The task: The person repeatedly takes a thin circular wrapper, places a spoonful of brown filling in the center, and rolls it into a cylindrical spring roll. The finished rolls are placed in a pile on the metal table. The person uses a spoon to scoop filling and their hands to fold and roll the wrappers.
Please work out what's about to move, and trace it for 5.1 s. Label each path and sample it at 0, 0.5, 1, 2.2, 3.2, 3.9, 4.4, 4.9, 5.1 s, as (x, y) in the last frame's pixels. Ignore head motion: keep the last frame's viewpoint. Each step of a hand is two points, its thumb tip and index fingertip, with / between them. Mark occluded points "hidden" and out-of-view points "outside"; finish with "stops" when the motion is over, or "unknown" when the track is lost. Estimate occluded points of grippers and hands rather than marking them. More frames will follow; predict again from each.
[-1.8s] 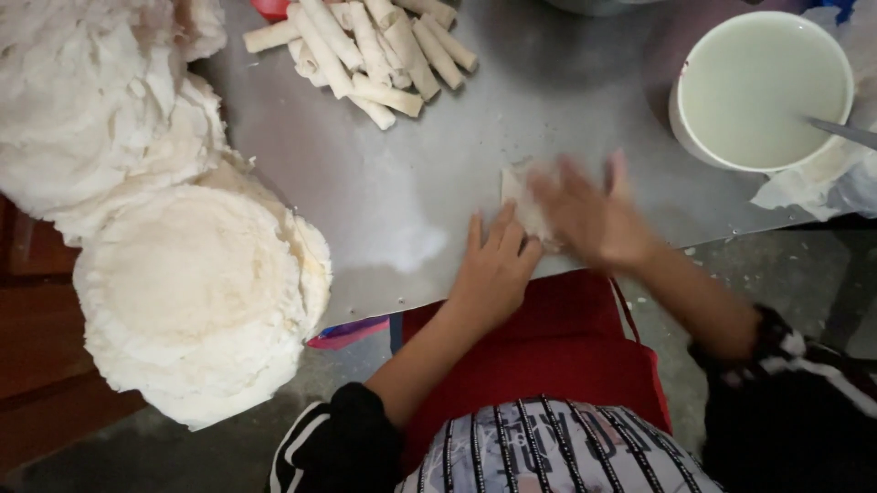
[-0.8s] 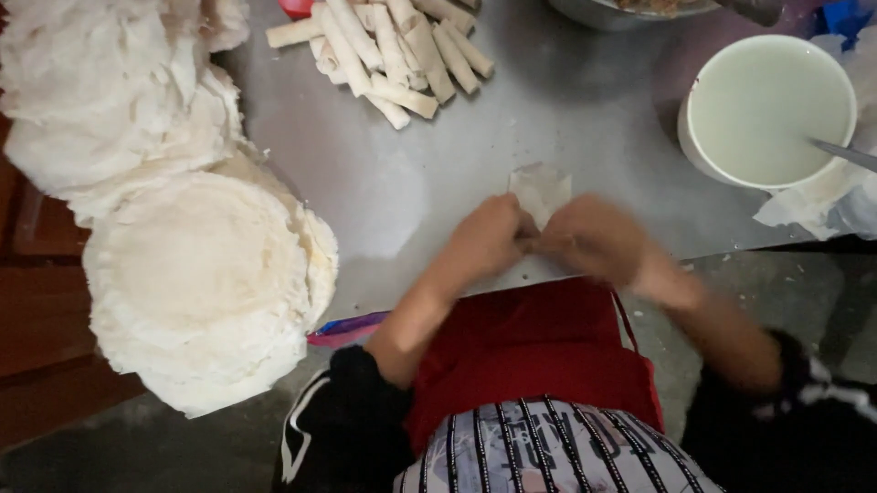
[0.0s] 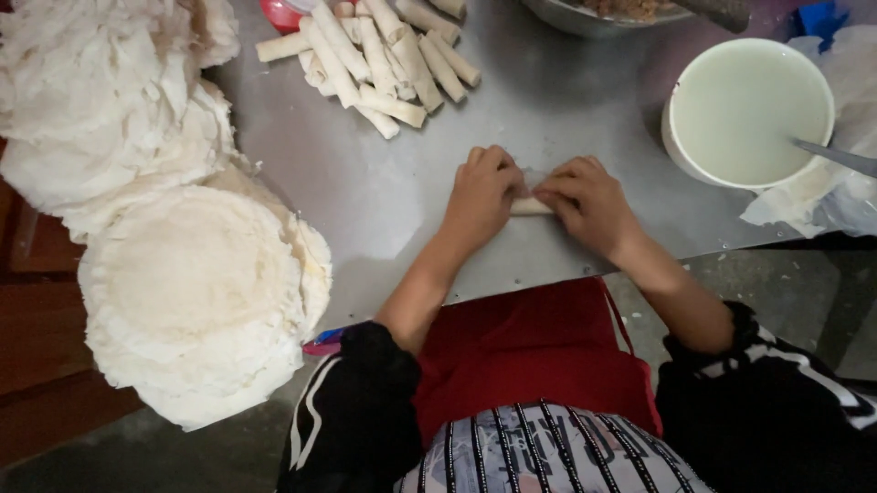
spring roll in thin wrapper: (530, 204) (543, 170) (512, 166) (381, 192) (361, 11) stops
thin spring roll wrapper: hidden hidden hidden hidden (421, 205) (418, 205) (470, 213) (472, 212) (471, 205)
left hand: (516, 188)/(519, 193) (524, 182)/(528, 151) (507, 151)/(511, 161) (173, 282)/(196, 265) (475, 241)/(467, 216) (460, 240)/(463, 239) (397, 226)/(407, 225) (478, 222)/(493, 223) (493, 236)/(495, 228)
right hand: (540, 198)/(539, 197) (544, 157)/(541, 157) (532, 177)/(517, 157) (412, 192)/(397, 163) (496, 224)/(493, 218) (478, 229)/(476, 225) (537, 183)/(509, 186) (511, 224)/(509, 214) (511, 224)/(513, 209)

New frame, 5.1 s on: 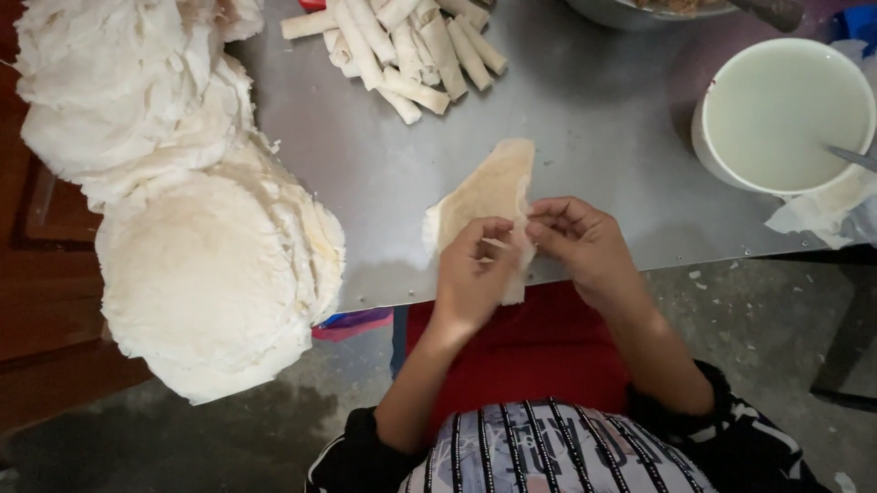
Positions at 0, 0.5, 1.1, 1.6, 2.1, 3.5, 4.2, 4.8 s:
thin spring roll wrapper: (488, 205) (488, 206) (509, 224) (514, 247) (519, 230) (550, 173) (536, 212) (544, 222)
metal fork: (765, 11) (765, 11) (765, 11) (765, 11) (765, 11) (765, 11) (765, 11) outside
left hand: (508, 239)/(511, 230) (515, 232)/(524, 229) (476, 224)/(479, 196) (492, 246)/(492, 221) (499, 256)/(524, 211) (511, 211)/(544, 190) (535, 333)/(566, 268) (534, 262)/(513, 205)
right hand: (527, 227)/(530, 211) (527, 238)/(539, 200) (560, 218)/(556, 223) (548, 223)/(534, 215) (546, 227)/(549, 199) (652, 190)/(634, 169) (569, 131)/(569, 114) (693, 25)/(694, 17)

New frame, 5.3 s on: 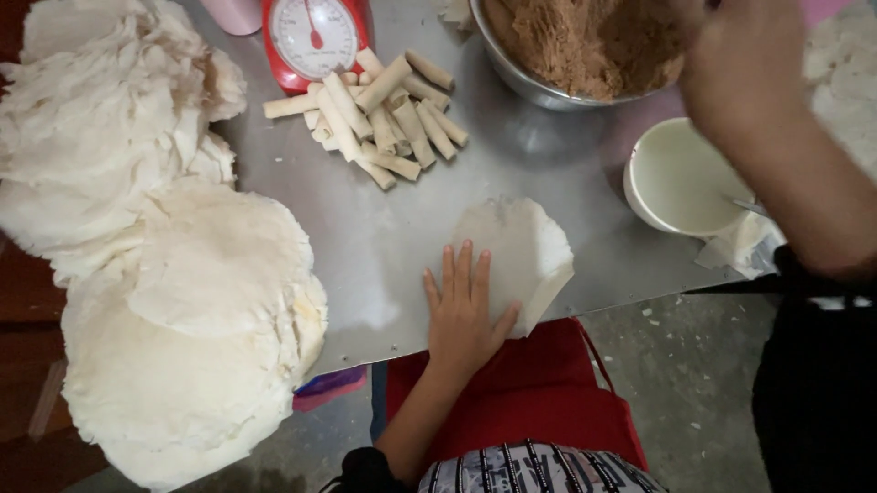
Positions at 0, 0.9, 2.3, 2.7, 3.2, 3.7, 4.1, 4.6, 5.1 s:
thin spring roll wrapper: (514, 260) (511, 263) (500, 242) (504, 249) (504, 239) (498, 231) (503, 241) (502, 229) (508, 207)
metal fork: (671, 11) (586, 293) (637, 106) stops
left hand: (518, 303)/(486, 254) (538, 333)/(479, 254) (504, 287)/(503, 287) (473, 293)/(471, 288) (495, 294)/(501, 274) (485, 266)/(493, 261) (487, 237)/(495, 240) (485, 216)/(491, 222) (514, 224)/(493, 177)
right hand: outside/(696, 30) (625, 290)/(605, 290) (528, 297)/(520, 291) (551, 284)/(542, 280) (525, 282)/(513, 273) (517, 257)/(512, 251) (519, 235)/(517, 235) (518, 218)/(517, 220) (519, 189)/(515, 193)

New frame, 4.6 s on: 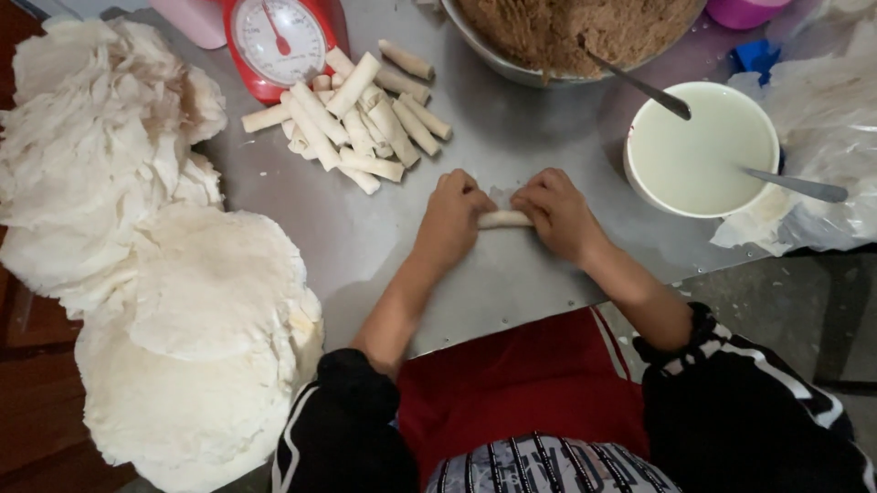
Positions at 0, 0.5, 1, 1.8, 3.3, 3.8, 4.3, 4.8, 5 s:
thin spring roll wrapper: (503, 218) (508, 193) (496, 187) (482, 214) hidden hidden hidden hidden hidden
thin spring roll wrapper: (217, 282) (217, 282) (217, 282) (217, 282) (464, 237) (470, 242) (461, 275) (460, 298) (502, 285)
left hand: (483, 206)/(490, 212) (515, 212)/(490, 163) (487, 181)/(491, 160) (464, 223)/(470, 207) (506, 298)/(499, 280) (469, 257)/(482, 265) (457, 277)/(465, 252) (463, 275)/(440, 243) (392, 267)/(405, 253)
right hand: (519, 204)/(518, 206) (517, 174)/(514, 178) (515, 194)/(501, 175) (503, 215)/(508, 202) (521, 272)/(519, 267) (520, 260)/(525, 234) (506, 270)/(512, 248) (472, 274)/(473, 282) (516, 229)/(509, 230)

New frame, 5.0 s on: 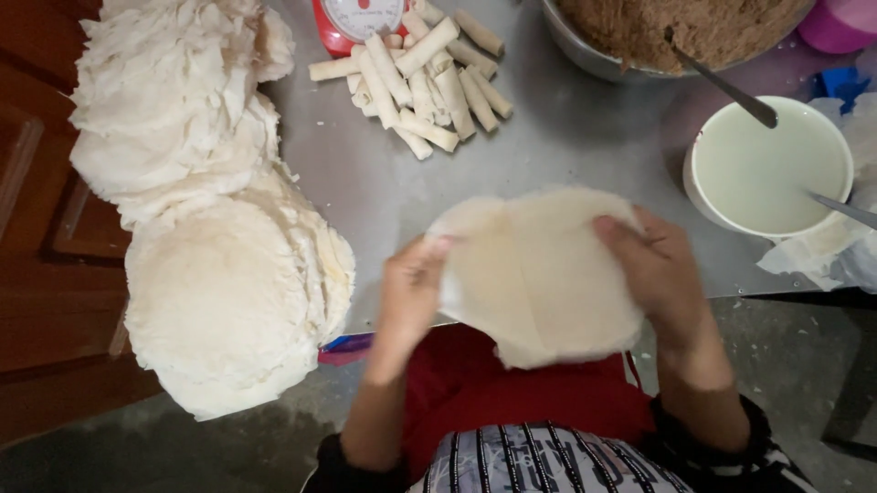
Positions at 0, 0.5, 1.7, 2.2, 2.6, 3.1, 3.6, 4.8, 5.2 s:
thin spring roll wrapper: (562, 277) (614, 140) (550, 209) (543, 273) (552, 278) (551, 282) (550, 283) (556, 247) (545, 236)
thin bunch of round wrappers: (473, 260) (364, 281) (348, 221) stops
metal fork: (725, 85) (725, 85) (725, 85) (725, 85) (725, 85) outside (726, 155) (738, 130) (742, 120)
left hand: (445, 242)/(460, 231) (358, 291)/(373, 281) (553, 277)/(537, 260) (542, 330)/(531, 327) (544, 343)/(533, 339) (546, 347)/(532, 338) (541, 314)/(517, 278) (530, 255)/(529, 244) (534, 293)/(533, 288)
right hand: (584, 223)/(574, 225) (610, 174)/(612, 148) (660, 234)/(684, 193) (573, 190)/(578, 165) (634, 166)/(641, 134) (870, 43)/outside (788, 158)/(777, 146) unknown

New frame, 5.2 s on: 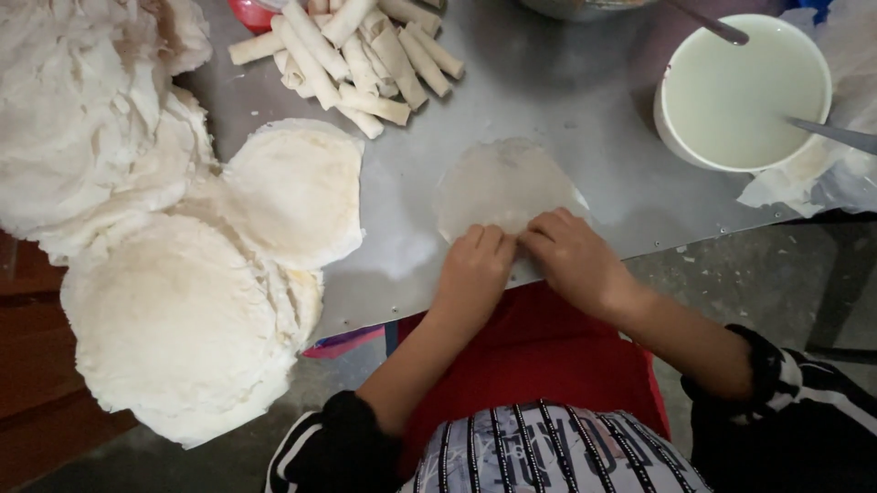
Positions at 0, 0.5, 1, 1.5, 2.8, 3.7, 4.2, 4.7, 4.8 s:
thin spring roll wrapper: (510, 189) (506, 184) (509, 186) (505, 181) (509, 173) (503, 136) (488, 140) (320, 26) (320, 26)
left hand: (508, 250)/(507, 244) (472, 246)/(476, 236) (490, 237)/(502, 224) (489, 223)/(496, 215) (481, 165)/(493, 164) (489, 134)/(493, 117) (453, 136)/(462, 129) (336, 209)/(331, 190) (313, 203)/(324, 197)
right hand: (533, 247)/(522, 246) (544, 237)/(539, 217) (537, 235)/(525, 228) (533, 212)/(524, 208) (526, 161)/(525, 162) (520, 139)/(514, 128) (515, 156)/(530, 144) (528, 175)/(523, 184) (513, 188)/(508, 197)

